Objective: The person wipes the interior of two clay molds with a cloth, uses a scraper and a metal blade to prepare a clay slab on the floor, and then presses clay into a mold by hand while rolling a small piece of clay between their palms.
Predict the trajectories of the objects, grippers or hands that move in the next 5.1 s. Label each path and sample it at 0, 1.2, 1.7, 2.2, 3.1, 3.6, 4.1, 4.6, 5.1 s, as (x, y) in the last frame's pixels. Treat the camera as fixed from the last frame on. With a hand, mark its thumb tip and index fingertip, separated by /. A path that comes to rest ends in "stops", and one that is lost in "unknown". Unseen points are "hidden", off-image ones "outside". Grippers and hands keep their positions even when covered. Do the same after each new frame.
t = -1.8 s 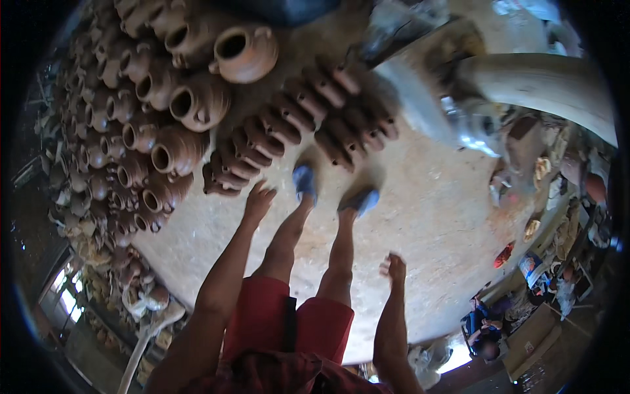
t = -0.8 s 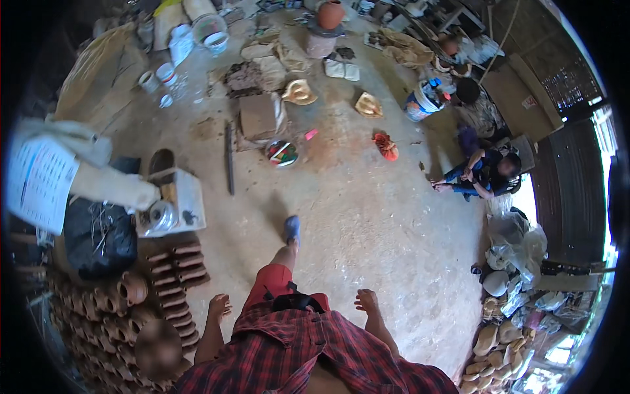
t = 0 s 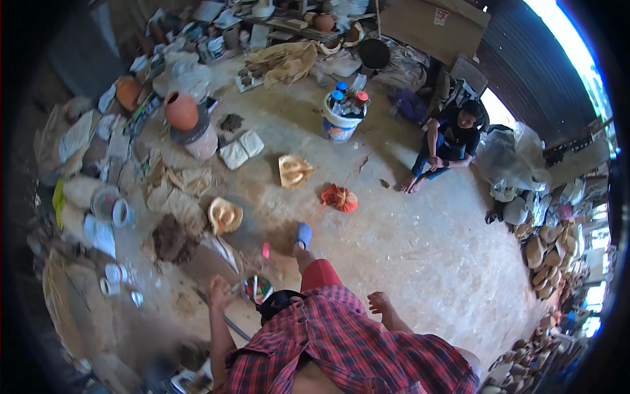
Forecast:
tan plaster mold half: (224, 215) (224, 215) (224, 215) (224, 215) (224, 215) (228, 218) (277, 223) (282, 224) (267, 232)
left hand: (220, 279)/(220, 276) (256, 104)/(257, 104) (268, 115)/(270, 116) (294, 119)/(297, 122) (263, 199)/(267, 205) (244, 217)/(247, 224) (288, 211)/(296, 214) (307, 156)/(314, 148) (309, 160)/(313, 158)
right hand: (366, 295)/(366, 297) (271, 228)/(271, 230) (226, 234)/(222, 230) (199, 170)/(200, 168) (212, 198)/(207, 200) (214, 207)/(211, 210) (259, 232)/(258, 238) (265, 234)/(264, 242) (251, 240)/(251, 247)

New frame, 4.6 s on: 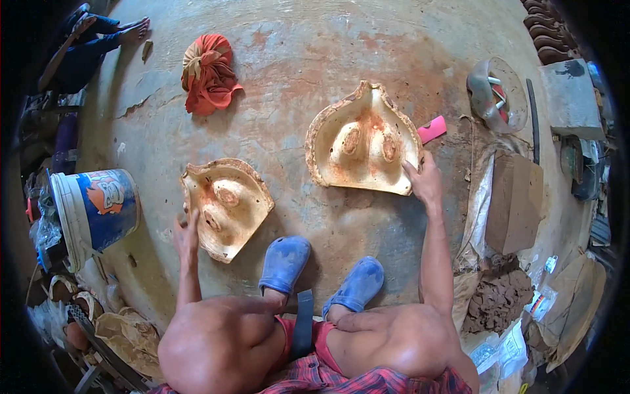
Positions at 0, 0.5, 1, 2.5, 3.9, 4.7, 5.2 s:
tan plaster mold half: (365, 141) (400, 162) (389, 165) stops
tan plaster mold half: (225, 208) (231, 197) (282, 136) (261, 152) (270, 127) (274, 135) (275, 144)
red and tan cloth bundle: (210, 74) (210, 74) (210, 74) (268, 108) (269, 175) (311, 134) (274, 105)
left hand: (194, 209)/(175, 209) (200, 200)/(196, 197) (245, 127)/(240, 122) (243, 124)/(249, 116) (248, 127)/(247, 118) (258, 133)/(252, 116) (254, 132)/(247, 117)
right hand: (410, 161)/(421, 154) (437, 181)/(444, 173) (431, 111)/(441, 104) (283, 89)/(266, 74) (278, 177)/(276, 157) (309, 113)/(313, 94) (274, 82)/(279, 69)

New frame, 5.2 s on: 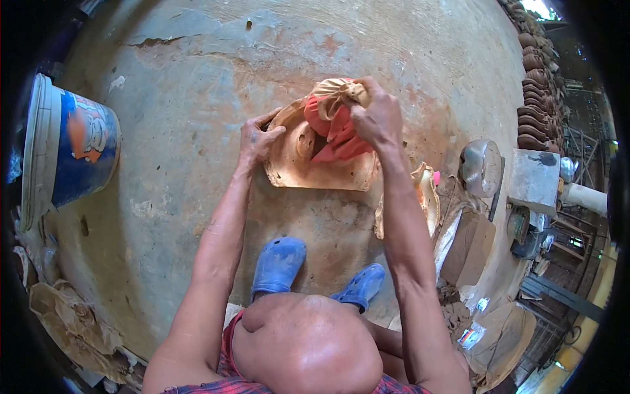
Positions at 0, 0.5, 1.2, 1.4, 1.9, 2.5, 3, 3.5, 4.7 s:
tan plaster mold half: (423, 202) (423, 202) (432, 203) (421, 207) (421, 208) (414, 207) (409, 211) (435, 199) (415, 206)
tan plaster mold half: (313, 150) (296, 126) (303, 127) stops
red and tan cloth bundle: (338, 116) (468, 236) (400, 227) (410, 240) (420, 227) (423, 199) (423, 194) (408, 214) (423, 241)
left hand: (285, 128)/(280, 109) (249, 110)/(242, 90) (371, 238)/(383, 194) (369, 241)/(380, 196) (366, 240)/(376, 195) (369, 240)/(378, 196) (368, 240)/(378, 194) (373, 243)/(375, 185) (367, 240)/(381, 202)
right hand: (354, 98)/(358, 88) (489, 259)/(489, 229) (415, 242)/(427, 233) (427, 249)/(440, 243) (444, 229)/(454, 222) (442, 199)/(451, 187) (442, 200)/(452, 188) (421, 226)/(430, 209) (438, 241)/(447, 239)

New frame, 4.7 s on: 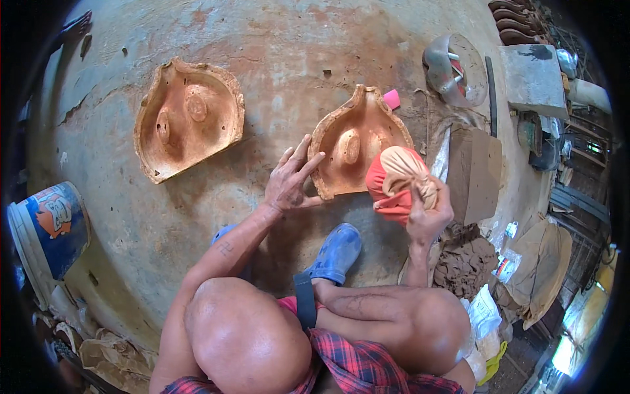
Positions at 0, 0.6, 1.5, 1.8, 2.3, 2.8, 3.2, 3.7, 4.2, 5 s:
tan plaster mold half: (358, 145) (363, 146) (338, 151) stops
red and tan cloth bundle: (398, 182) (336, 17) (300, 22) stops
pink plastic scraper: (392, 99) (392, 99) (445, 124) (462, 277) (529, 239) (483, 79) (495, 83) (506, 134) (493, 133) (500, 162)
left hand: (324, 201)/(321, 151) (323, 199)/(326, 165) (282, 224)/(284, 165) (250, 271)/(236, 224) (466, 252)/(446, 212) (508, 262)/(499, 246) (505, 245)/(497, 228) (516, 257)/(505, 244) (504, 262)/(495, 252) (478, 268)/(463, 262)
right hand: (412, 181)/(425, 174) (350, 4)/outside (421, 137)/(424, 138) (437, 275)/(432, 279) (493, 249)/(493, 242) (458, 88)/(456, 95) (469, 98)/(470, 100) (481, 158)/(481, 153) (472, 148)/(469, 140) (477, 182)/(475, 170)

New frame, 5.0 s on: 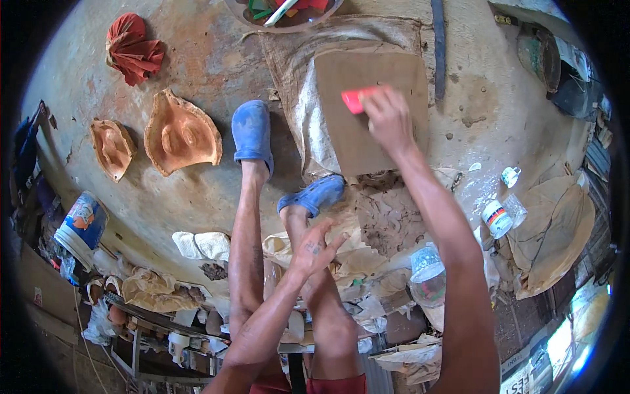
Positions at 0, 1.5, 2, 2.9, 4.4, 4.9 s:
pink plastic scraper: (360, 98) (412, 161) (413, 155) (420, 89) (395, 199) (281, 102)
left hand: (344, 235)/(334, 221) (339, 234)/(332, 223) (336, 239)/(331, 228) (324, 206)/(319, 198) (329, 206)/(325, 192) (235, 220)/(235, 209)
right hand: (373, 117)/(364, 102) (416, 171)/(411, 160) (409, 169)/(412, 160) (409, 93)/(411, 95) (404, 207)/(401, 195) (275, 115)/(278, 98)

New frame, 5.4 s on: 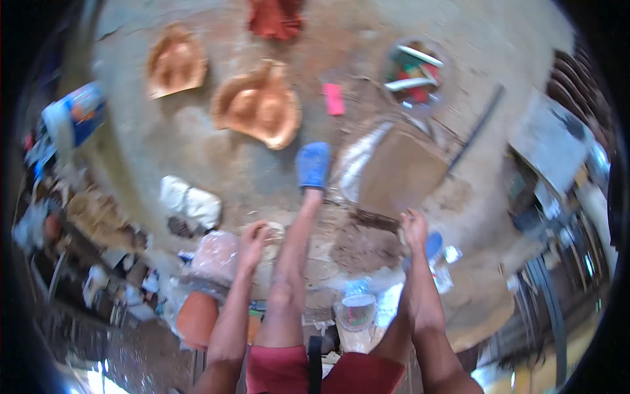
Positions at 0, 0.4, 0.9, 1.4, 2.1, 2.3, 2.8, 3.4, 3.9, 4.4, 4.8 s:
long dark metal blade: (477, 128) (477, 128) (495, 165) (502, 196) (523, 194) (478, 178) (420, 162) (410, 148) (406, 146) (410, 151) (408, 153)
left hand: (268, 228)/(267, 223) (268, 221)/(265, 214) (463, 192)/(457, 181) (506, 156)/(502, 156) (466, 253)/(464, 244) (455, 220)/(465, 198) (368, 145)/(375, 136) (349, 130)/(360, 116) (342, 127)/(353, 114) (346, 133)/(356, 121) (345, 132)/(356, 120)
right hand: (403, 214)/(409, 209) (447, 175)/(455, 175) (467, 189)/(458, 188) (454, 245)/(452, 239) (482, 237)/(481, 233) (464, 237)/(476, 229) (453, 183)/(459, 175) (449, 178)/(449, 163) (447, 176)/(446, 161) (445, 181)/(445, 166) (443, 183)/(444, 168)

